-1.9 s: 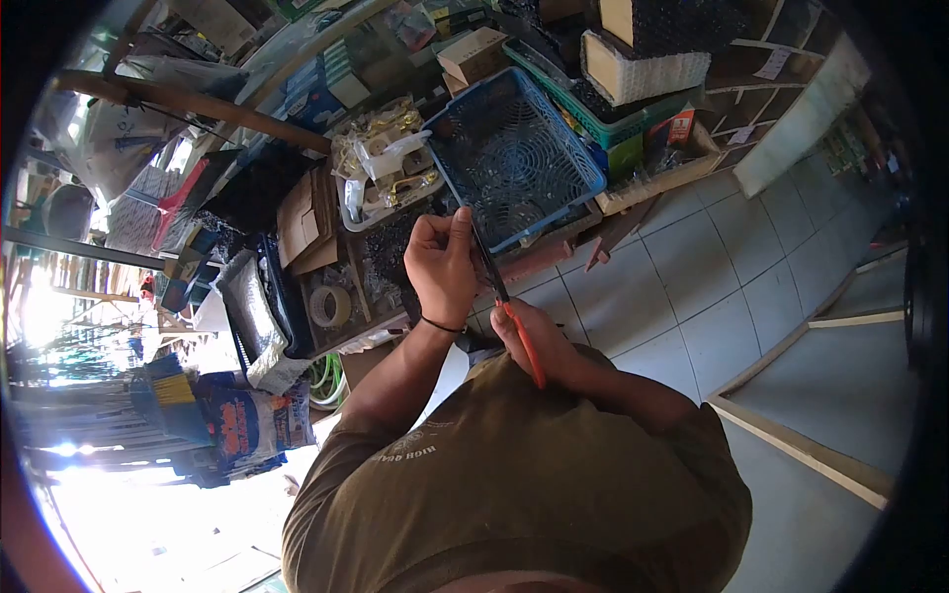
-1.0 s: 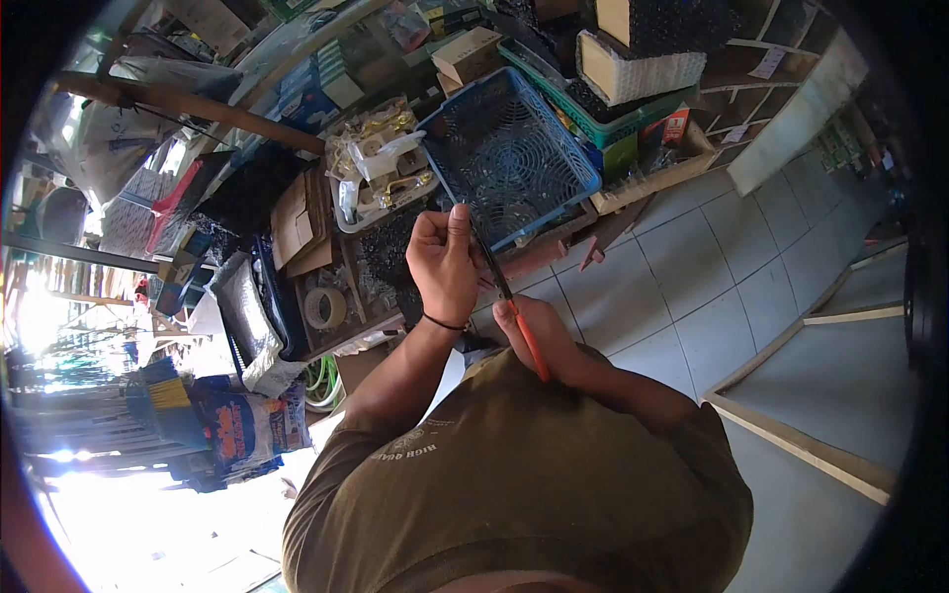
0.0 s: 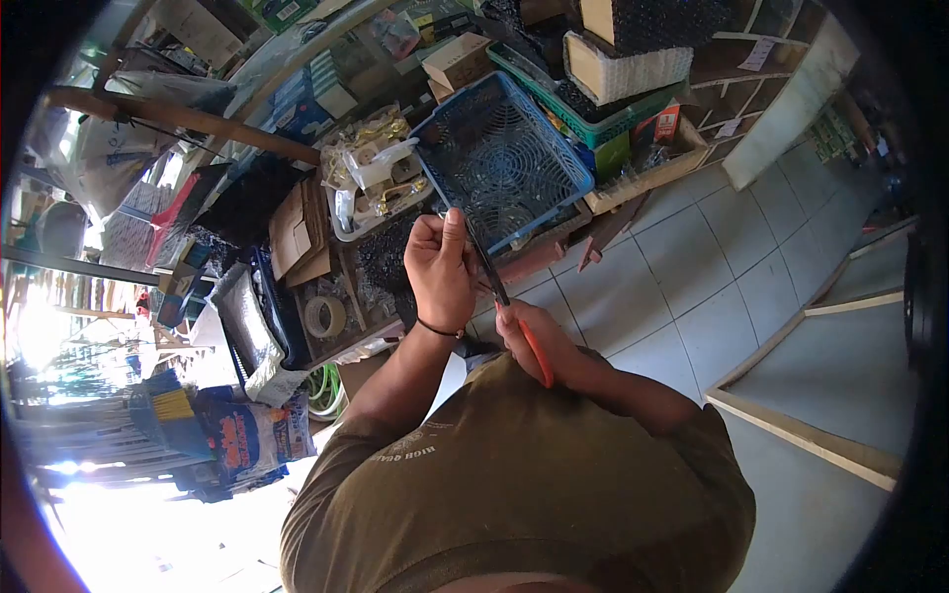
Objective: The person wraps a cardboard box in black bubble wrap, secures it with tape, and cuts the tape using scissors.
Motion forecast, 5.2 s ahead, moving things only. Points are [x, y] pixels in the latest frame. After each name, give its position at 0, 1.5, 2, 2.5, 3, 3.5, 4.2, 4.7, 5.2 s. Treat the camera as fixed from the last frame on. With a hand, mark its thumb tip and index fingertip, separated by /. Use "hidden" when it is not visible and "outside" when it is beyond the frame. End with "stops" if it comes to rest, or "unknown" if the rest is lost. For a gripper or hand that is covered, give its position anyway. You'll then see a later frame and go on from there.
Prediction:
orange-handled scissors: [504, 296] [388, 192] [362, 200] [372, 189] [375, 202] [384, 229] [395, 265] [382, 262] [386, 258]
strip of clear tape: [474, 258] [354, 216] [342, 227] [348, 214] [354, 228] [346, 215] [346, 210] [352, 209] [342, 209]
left hand: [451, 211]/[454, 235] [340, 210]/[352, 219] [329, 218]/[346, 227] [328, 217]/[353, 223] [351, 222]/[361, 229] [337, 210]/[346, 209] [339, 205]/[343, 205] [343, 203]/[346, 204] [337, 204]/[333, 201]
right hand: [495, 312]/[506, 331] [354, 232]/[375, 226] [345, 236]/[358, 227] [354, 224]/[370, 218] [356, 231]/[370, 230] [370, 237]/[386, 257] [379, 278]/[405, 297] [368, 275]/[393, 295] [374, 270]/[395, 291]

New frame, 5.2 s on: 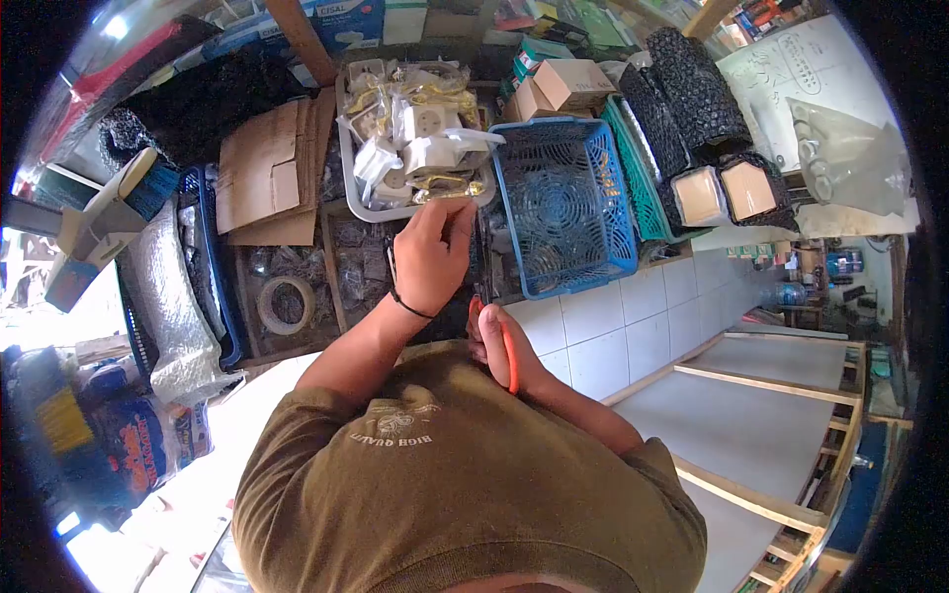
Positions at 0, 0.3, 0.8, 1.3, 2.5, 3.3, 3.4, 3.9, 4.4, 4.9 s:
orange-handled scissors: [486, 296] [486, 294] [485, 286] [483, 283] [491, 296] [490, 311] [492, 313] [464, 313] [339, 294] [331, 287]
strip of clear tape: [479, 224] [477, 222] [479, 221] [477, 218] [476, 221] [456, 227] [425, 210] [346, 246] hidden hidden
left hand: [469, 210]/[465, 203] [469, 205]/[459, 204] [472, 206]/[465, 207] [468, 200]/[462, 207] [469, 204]/[468, 211] [440, 207]/[440, 216] [416, 192]/[417, 203] [326, 236]/[340, 245] [260, 368]/[314, 332] [257, 372]/[312, 328]
right hand: [478, 311]/[479, 335] [473, 304]/[475, 329] [475, 293]/[478, 322] [475, 288]/[476, 317] [475, 302]/[486, 332] [483, 320]/[492, 346] [489, 328]/[496, 351] [448, 337]/[479, 341] [327, 314]/[360, 309] [326, 298]/[337, 274]

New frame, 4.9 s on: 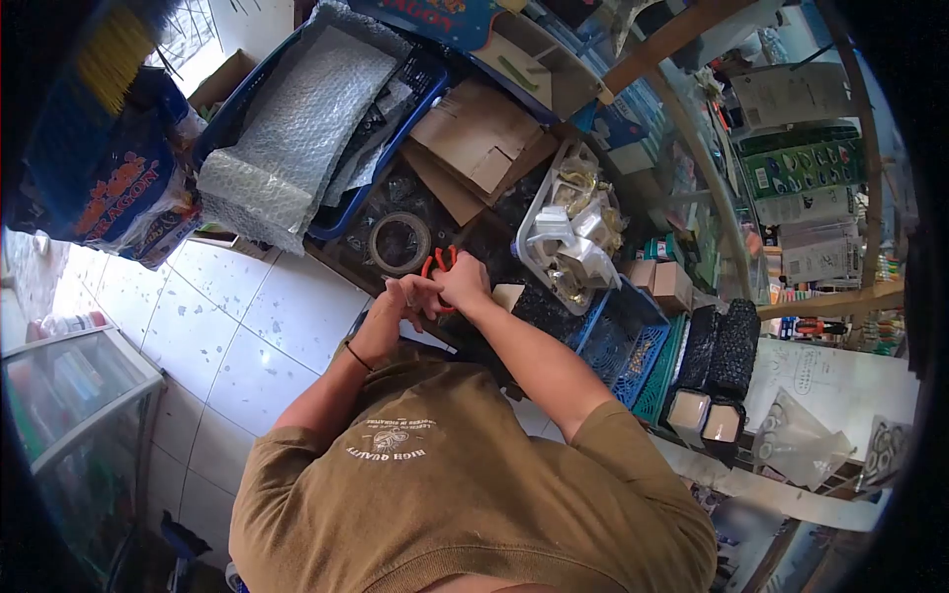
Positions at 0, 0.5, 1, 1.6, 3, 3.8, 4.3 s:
strip of clear tape: hidden hidden [489, 326] [546, 353] [568, 391] [554, 371] [565, 326]
left hand: [384, 279]/[441, 290] [408, 280]/[427, 228] [500, 339]/[506, 245] [530, 354]/[548, 293] [508, 363]/[517, 348] [538, 328]/[543, 323] [547, 317]/[552, 307]
right hand: [436, 273]/[453, 264] [437, 266]/[456, 253] [513, 318]/[488, 330] [574, 361]/[564, 362] [574, 393]/[571, 391] [562, 374]/[569, 371] [569, 330]/[570, 329]

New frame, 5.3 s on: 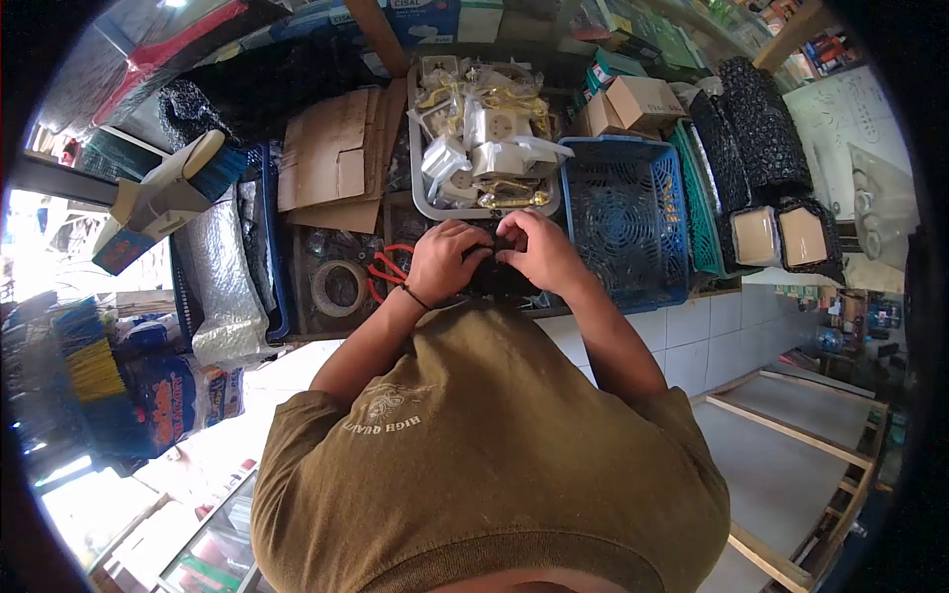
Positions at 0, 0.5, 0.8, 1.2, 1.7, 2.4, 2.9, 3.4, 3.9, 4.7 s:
cardboard box in black bubble wrap: [492, 258] [492, 257] [492, 257] [492, 254] [492, 256] [493, 266] [496, 269] [496, 268] [495, 266] [591, 329]
left hand: [485, 253]/[486, 242] [488, 256]/[489, 243] [484, 260]/[489, 243] [486, 270]/[492, 254] [490, 277]/[490, 268] [492, 288]/[495, 277] [491, 296]/[500, 282] [493, 299]/[500, 280] [502, 304]/[497, 251] [589, 372]/[613, 311]
right hand: [503, 254]/[505, 234] [504, 254]/[504, 230] [504, 256]/[504, 226] [504, 254]/[512, 225] [510, 254]/[519, 240] [509, 290]/[513, 279] [509, 297]/[513, 283] [511, 296]/[515, 279] [513, 301]/[515, 281] [628, 378]/[646, 295]

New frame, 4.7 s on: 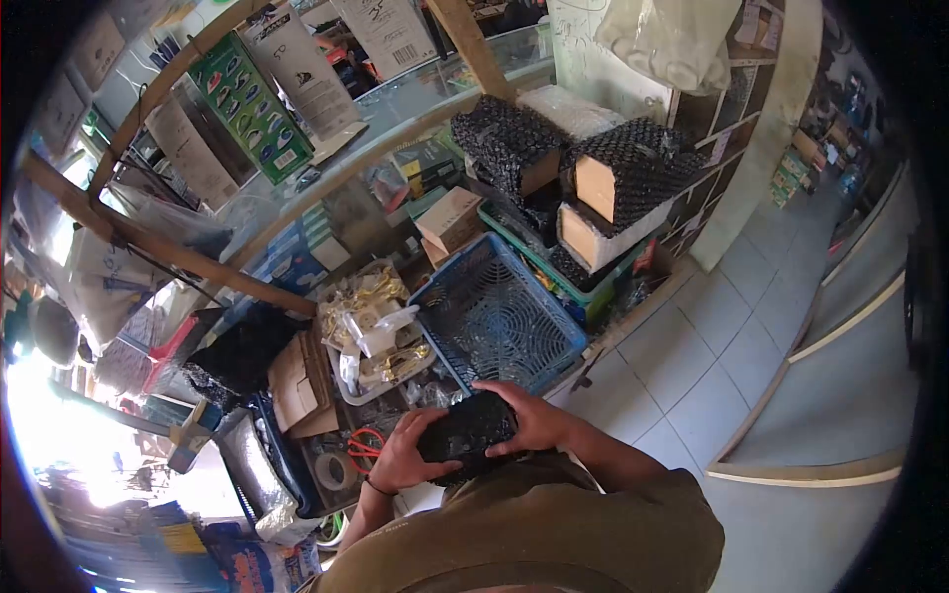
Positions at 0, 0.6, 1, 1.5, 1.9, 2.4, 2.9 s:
cardboard box in black bubble wrap: [467, 430] [471, 395] [451, 283] [556, 116] [617, 90] [652, 98] [652, 101]
strip of clear tape: hidden hidden hidden [521, 113] [597, 80] [650, 89] [650, 96]
left hand: [456, 465]/[443, 412] [448, 429]/[443, 366] [409, 330]/[391, 268] [538, 144]/[487, 95] [603, 99]/[562, 63] [645, 111]/[611, 67] [650, 123]/[613, 72]
right hand: [489, 456]/[476, 382] [498, 421]/[510, 337] [595, 317]/[587, 245] [695, 162]/[697, 132] [687, 120]/[695, 87] [673, 122]/[692, 77] unknown

